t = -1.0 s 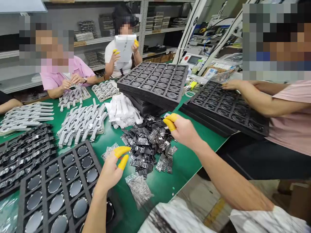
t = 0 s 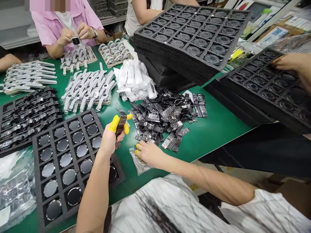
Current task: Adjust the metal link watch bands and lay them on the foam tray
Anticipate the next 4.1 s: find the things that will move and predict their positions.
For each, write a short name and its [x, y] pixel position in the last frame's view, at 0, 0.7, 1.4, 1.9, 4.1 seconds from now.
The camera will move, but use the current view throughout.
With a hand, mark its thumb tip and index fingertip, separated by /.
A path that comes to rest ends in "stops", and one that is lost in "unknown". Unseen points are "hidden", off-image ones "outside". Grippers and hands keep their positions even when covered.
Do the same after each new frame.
black metal link watch band: [121, 124] [118, 134] [128, 132] [127, 131] [140, 128]
left hand: [119, 115]/[130, 126] [124, 120]/[121, 121] [132, 119]/[133, 122] [130, 118]/[131, 121] [96, 116]/[91, 111]
right hand: [140, 155]/[139, 157] [135, 143]/[134, 144] [136, 125]/[134, 123] [136, 124]/[135, 122] [137, 118]/[132, 124]

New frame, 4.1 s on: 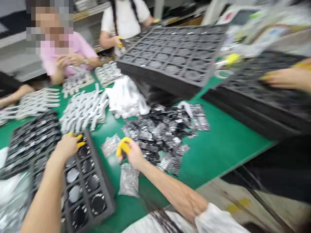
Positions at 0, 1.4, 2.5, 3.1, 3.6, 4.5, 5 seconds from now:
black metal link watch band: [124, 153] [118, 160] [99, 160] [94, 155] [100, 157] [119, 150] [118, 151]
round black watch case: [80, 138] [107, 153] [73, 153] [78, 157] [83, 157] [111, 155] [111, 154]
left hand: [87, 138]/[84, 133] [108, 158]/[119, 144] [91, 147]/[83, 147] [93, 145]/[99, 144] [102, 148]/[103, 142] [114, 157]/[117, 143] [114, 156]/[118, 144]
right hand: [120, 143]/[119, 147] [112, 156]/[116, 161] [109, 162]/[110, 161] [130, 177]/[130, 178] [125, 171]/[125, 174] [119, 150]/[124, 147] [120, 148]/[125, 146]

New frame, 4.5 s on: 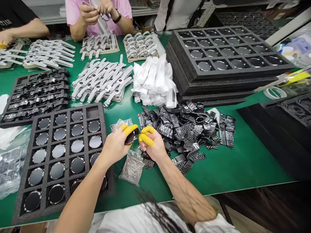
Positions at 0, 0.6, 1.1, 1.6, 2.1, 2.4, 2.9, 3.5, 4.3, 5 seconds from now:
black metal link watch band: [136, 135] [136, 136] [142, 143] [139, 143] [139, 143] [140, 144] [141, 144] [140, 142] [138, 146] [139, 146]
round black watch case: [130, 137] [129, 137] [132, 143] [135, 139] stops
left hand: [127, 139]/[135, 126] [127, 139]/[135, 127] [143, 149]/[144, 142] [125, 141]/[142, 131] [126, 141]/[143, 129] [138, 143]/[146, 132] [139, 143]/[147, 134] [141, 147]/[142, 127] [124, 142]/[143, 134] [138, 143]/[146, 134]
right hand: [140, 135]/[143, 134] [142, 134]/[145, 133] [141, 142]/[141, 135] [138, 144]/[137, 150] [140, 141]/[139, 147] [142, 139]/[141, 144] [142, 138]/[141, 144] [147, 134]/[143, 141] [139, 144]/[136, 149] [142, 137]/[138, 143]

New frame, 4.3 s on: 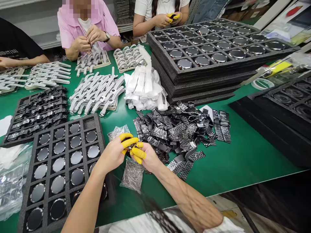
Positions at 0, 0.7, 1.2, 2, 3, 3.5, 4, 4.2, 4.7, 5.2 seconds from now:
black metal link watch band: [132, 151] [133, 151] [133, 153] [131, 140] [92, 121] [92, 123] stops
black metal link watch band: hidden hidden hidden hidden [154, 133] [161, 156] [107, 142] [110, 143] [113, 143] [119, 140]
left hand: [121, 150]/[138, 140] [133, 149]/[140, 139] [128, 142]/[136, 137] [129, 145]/[131, 125] [89, 121]/[84, 115] [134, 163]/[134, 138] [112, 133]/[118, 130] [108, 129]/[120, 130] [115, 133]/[121, 134] [120, 137]/[121, 136]
right hand: [133, 150]/[132, 155] [135, 143]/[134, 149] [141, 139]/[136, 147] [140, 144]/[136, 147] [148, 140]/[148, 141] [161, 159]/[164, 155] [137, 165]/[134, 167] [134, 167]/[134, 168] [137, 164]/[135, 167] [135, 160]/[134, 160]

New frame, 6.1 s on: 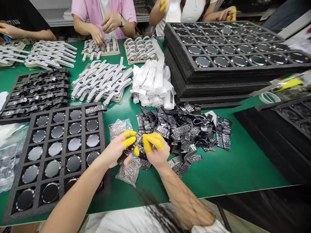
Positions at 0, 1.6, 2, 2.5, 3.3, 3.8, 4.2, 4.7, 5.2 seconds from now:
black metal link watch band: [137, 142] [150, 150] [158, 145] [148, 147] [141, 149] [141, 151] [142, 149] [127, 144] [114, 133]
round black watch case: [92, 124] [92, 124] [93, 125] [118, 129] [135, 139] [136, 144] [135, 140] [120, 134] [107, 127]
left hand: [138, 137]/[138, 137] [126, 143]/[128, 137] [94, 127]/[93, 127] [120, 129]/[119, 125] [124, 145]/[144, 134] [138, 147]/[146, 140] [136, 144]/[140, 136] [128, 135]/[120, 129] [122, 123]/[118, 125]
right hand: [145, 140]/[142, 139] [152, 153]/[147, 150] [163, 142]/[155, 145] [148, 142]/[142, 144] [139, 143]/[136, 149] [140, 143]/[138, 148] [143, 140]/[137, 145] [136, 140]/[133, 140] [134, 152]/[132, 151]

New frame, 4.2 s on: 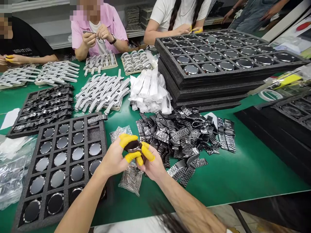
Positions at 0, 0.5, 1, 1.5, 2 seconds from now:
black metal link watch band: [141, 155] [126, 151] [114, 141] stops
round black watch case: [133, 146] [118, 141] [105, 137] [104, 137] [106, 137]
left hand: [135, 150]/[138, 142] [127, 142]/[120, 137] [120, 130]/[117, 132] [120, 131]/[117, 133] [123, 135]/[120, 131]
right hand: [141, 146]/[136, 151] [135, 147]/[133, 147] [135, 159]/[134, 158] [134, 167]/[136, 170] [135, 164]/[139, 169]

